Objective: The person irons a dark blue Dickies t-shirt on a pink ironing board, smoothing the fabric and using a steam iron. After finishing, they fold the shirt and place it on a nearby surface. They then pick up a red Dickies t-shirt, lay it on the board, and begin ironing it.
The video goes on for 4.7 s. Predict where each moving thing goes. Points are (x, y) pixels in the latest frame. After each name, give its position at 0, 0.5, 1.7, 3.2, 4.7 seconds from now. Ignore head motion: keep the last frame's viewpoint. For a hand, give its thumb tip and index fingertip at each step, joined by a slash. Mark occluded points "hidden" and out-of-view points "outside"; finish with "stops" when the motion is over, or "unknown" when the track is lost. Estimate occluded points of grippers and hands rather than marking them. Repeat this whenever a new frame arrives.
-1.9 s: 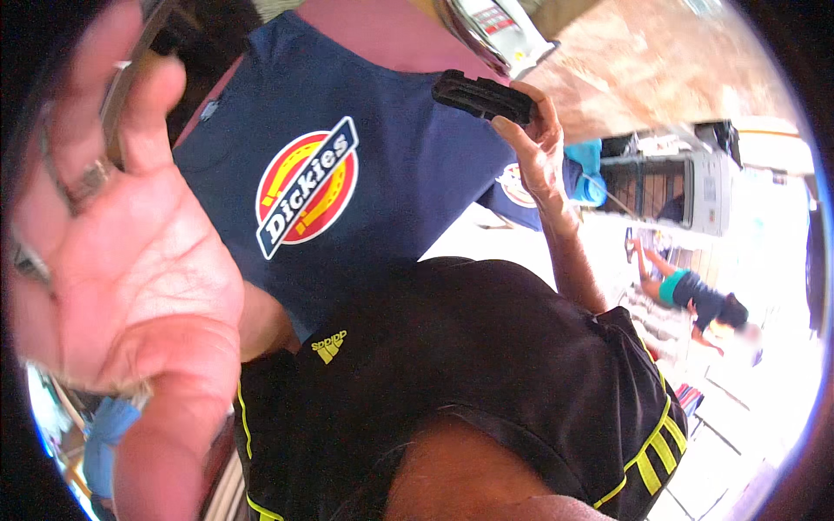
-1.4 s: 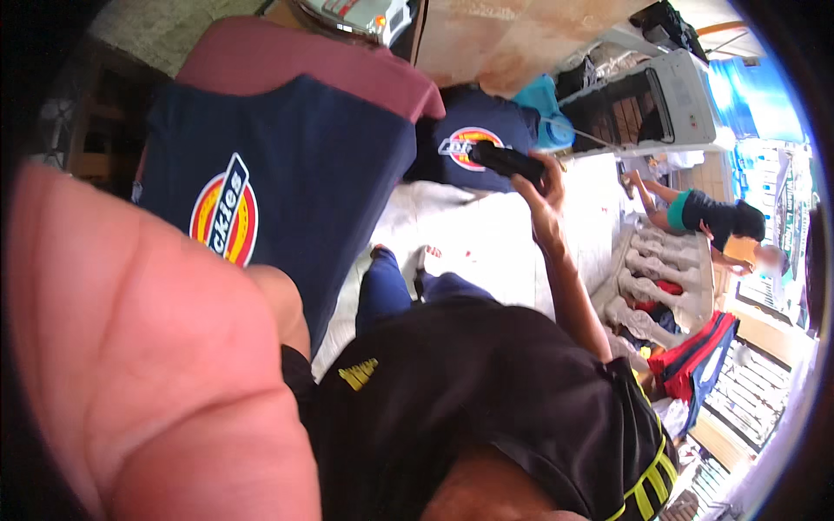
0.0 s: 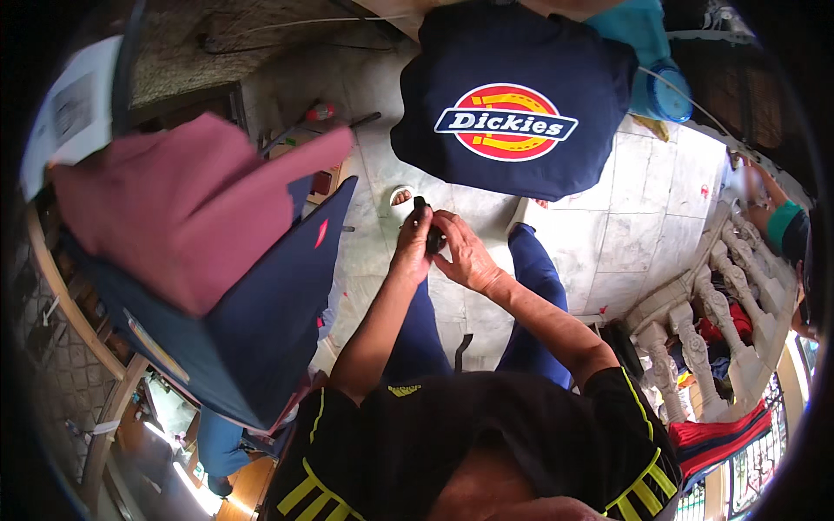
black plastic case: (427, 227) (322, 183) hidden hidden hidden
navy Dickies tank top: (215, 339) (215, 339) (215, 339) (175, 314) (193, 330)
left hand: (425, 208)/(432, 208) (342, 172)/(325, 175) (454, 332)/(452, 306) (245, 401)/(254, 396) (139, 327)/(140, 325)
right hand: (435, 256)/(433, 217) (487, 225)/(486, 212) (375, 235)/(352, 230) (202, 240)/(154, 214) (106, 240)/(90, 238)

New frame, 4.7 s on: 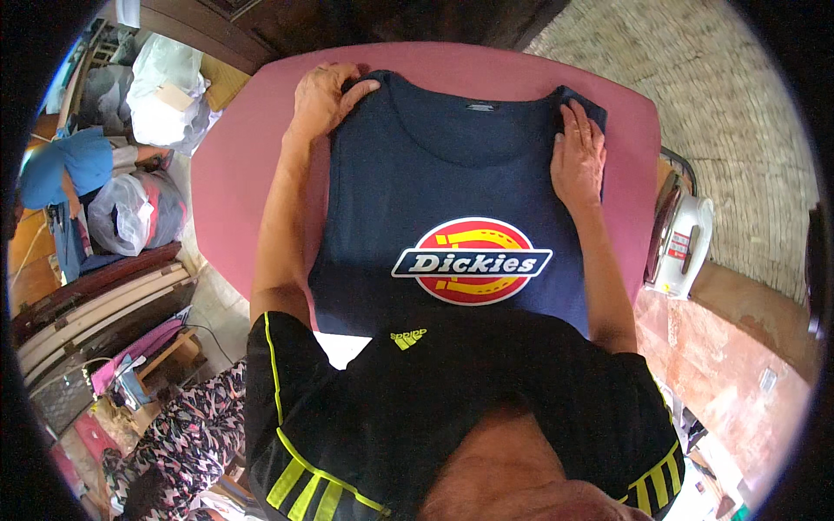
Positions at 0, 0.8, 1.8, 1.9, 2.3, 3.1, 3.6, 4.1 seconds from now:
white steam iron: (679, 241) (679, 241) (679, 241) (679, 241) (679, 241) (628, 285) (609, 208) (604, 168)
left hand: (375, 82)/(360, 73) (363, 67)/(351, 66) (561, 126)/(570, 96) (564, 129)/(571, 95) (566, 136)/(571, 93) (571, 133)/(575, 92) (557, 114)/(568, 84) (545, 104)/(554, 66)
right hand: (561, 137)/(566, 107) (385, 69)/(383, 60) (592, 135)/(594, 112) (589, 132)/(597, 105) (697, 226)/(712, 220) (652, 283)/(664, 274) (628, 182)/(647, 168) (619, 138)/(639, 135)

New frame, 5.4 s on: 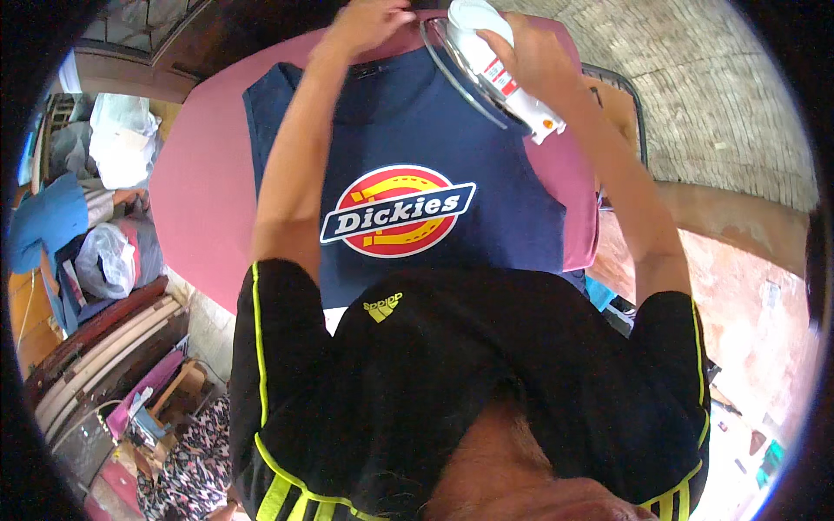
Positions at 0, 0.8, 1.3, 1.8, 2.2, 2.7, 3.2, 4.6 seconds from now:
white steam iron: (491, 72) (375, 117) (343, 138) (321, 107) (301, 87) (314, 84) (306, 109) (267, 262)
left hand: (401, 22)/(394, 9) (286, 65)/(268, 64) (283, 64)/(268, 66) (269, 67)/(268, 60) (252, 87)/(250, 85) (259, 87)/(257, 86) (241, 88)/(247, 93) (277, 318)/(267, 315)
right hand: (485, 39)/(507, 32) (366, 112)/(371, 79) (323, 137)/(334, 99) (289, 95)/(317, 69) (256, 48)/(290, 37) (270, 46)/(298, 34) (276, 89)/(283, 69) (264, 261)/(248, 248)

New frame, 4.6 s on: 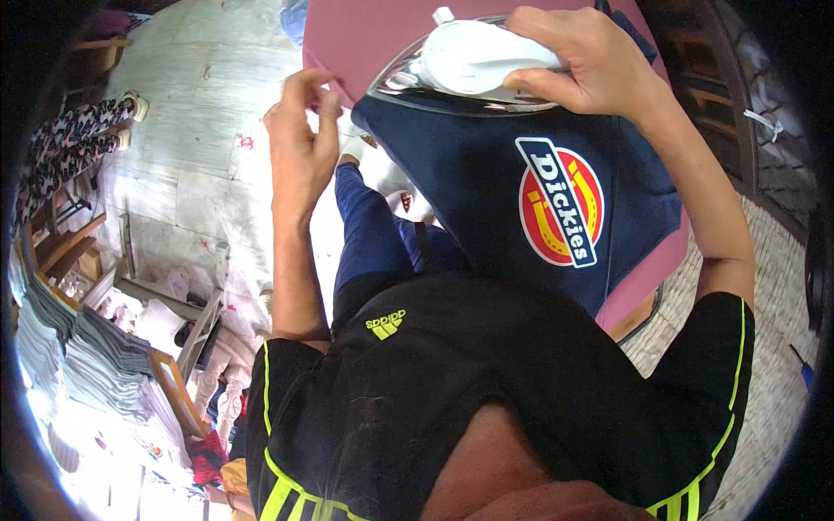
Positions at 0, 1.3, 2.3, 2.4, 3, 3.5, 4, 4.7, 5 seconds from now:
white steam iron: (480, 68) (494, 330) (475, 219) (474, 255) (485, 363) (510, 346) (530, 334) (440, 385) (522, 365)
left hand: (334, 95)/(330, 77) (457, 107)/(490, 75) (437, 81)/(470, 55) (435, 81)/(469, 55) (497, 201)/(543, 168) (543, 240)/(577, 231) (539, 241)/(575, 233) (501, 315)/(542, 315) (501, 292)/(529, 286)
right hand: (517, 76)/(517, 44) (515, 345)/(526, 346) (461, 243)/(499, 241) (464, 279)/(496, 279) (499, 378)/(501, 379) (518, 369)/(518, 366) (536, 351)/(535, 358) (452, 413)/(447, 403) (524, 389)/(523, 384)

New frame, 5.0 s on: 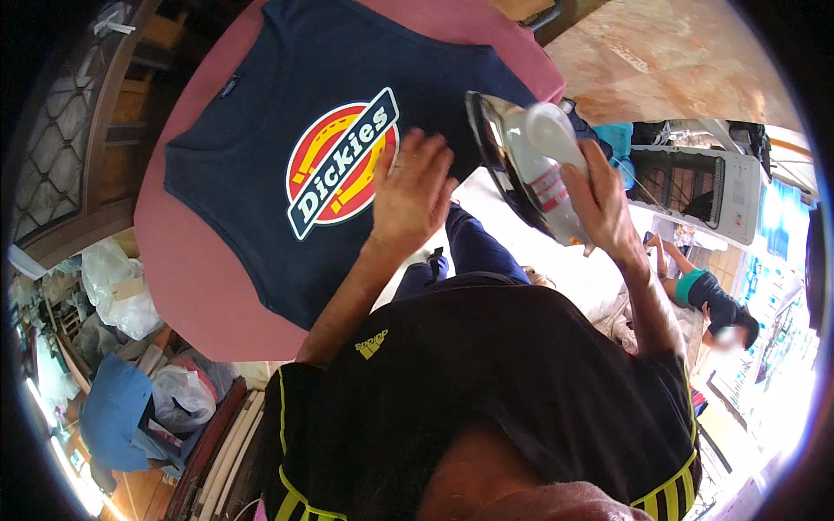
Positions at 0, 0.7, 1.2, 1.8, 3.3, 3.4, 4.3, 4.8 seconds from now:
white steam iron: (534, 167) (579, 207) (605, 207) (599, 177) (596, 161) (595, 145) (339, 11) (273, 92)
left hand: (453, 187)/(445, 152) (443, 125)/(417, 84) (485, 117)/(468, 78) (480, 113)/(474, 80) (229, 164)/(191, 163) (227, 159)/(189, 159) (207, 157)/(178, 157) (196, 163)/(178, 152)
right hand: (567, 168)/(567, 159) (604, 202)/(601, 197) (641, 210)/(632, 211) (633, 167)/(624, 173) (624, 156)/(618, 153) (620, 138)/(614, 132) outside (257, 88)/(250, 67)

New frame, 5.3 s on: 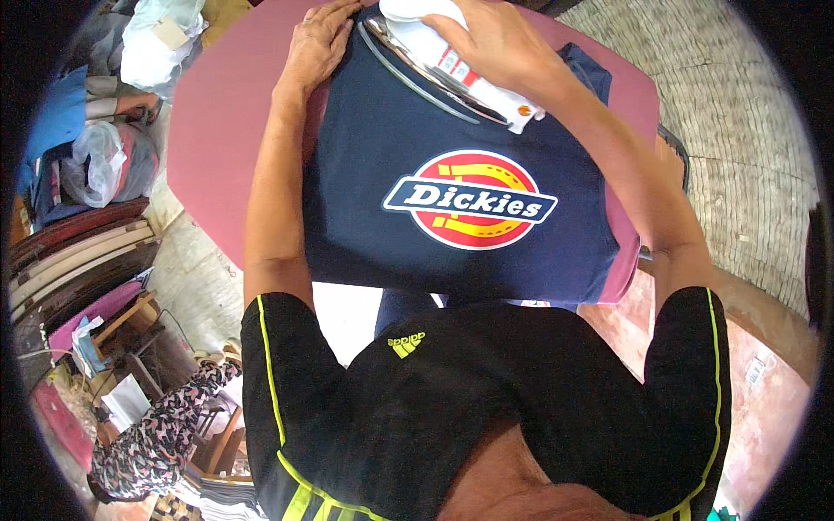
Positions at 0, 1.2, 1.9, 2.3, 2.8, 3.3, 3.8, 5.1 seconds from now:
white steam iron: (446, 68) (710, 239) (660, 201) (673, 217) (673, 217) (673, 217) (670, 216) (550, 77)
left hand: (349, 22)/(357, 3) (616, 203)/(632, 166) (396, 175)/(388, 136) (310, 213)/(284, 196) (307, 234)/(289, 242) (401, 128)/(394, 87) (490, 71)/(492, 46) (420, 44)/(403, 17)
right hand: (432, 19)/(457, 14) (751, 224)/(741, 230) (688, 186)/(685, 190) (645, 247)/(655, 242) (596, 274)/(602, 278) (666, 241)/(690, 242) (691, 211)/(691, 212) (556, 53)/(552, 28)

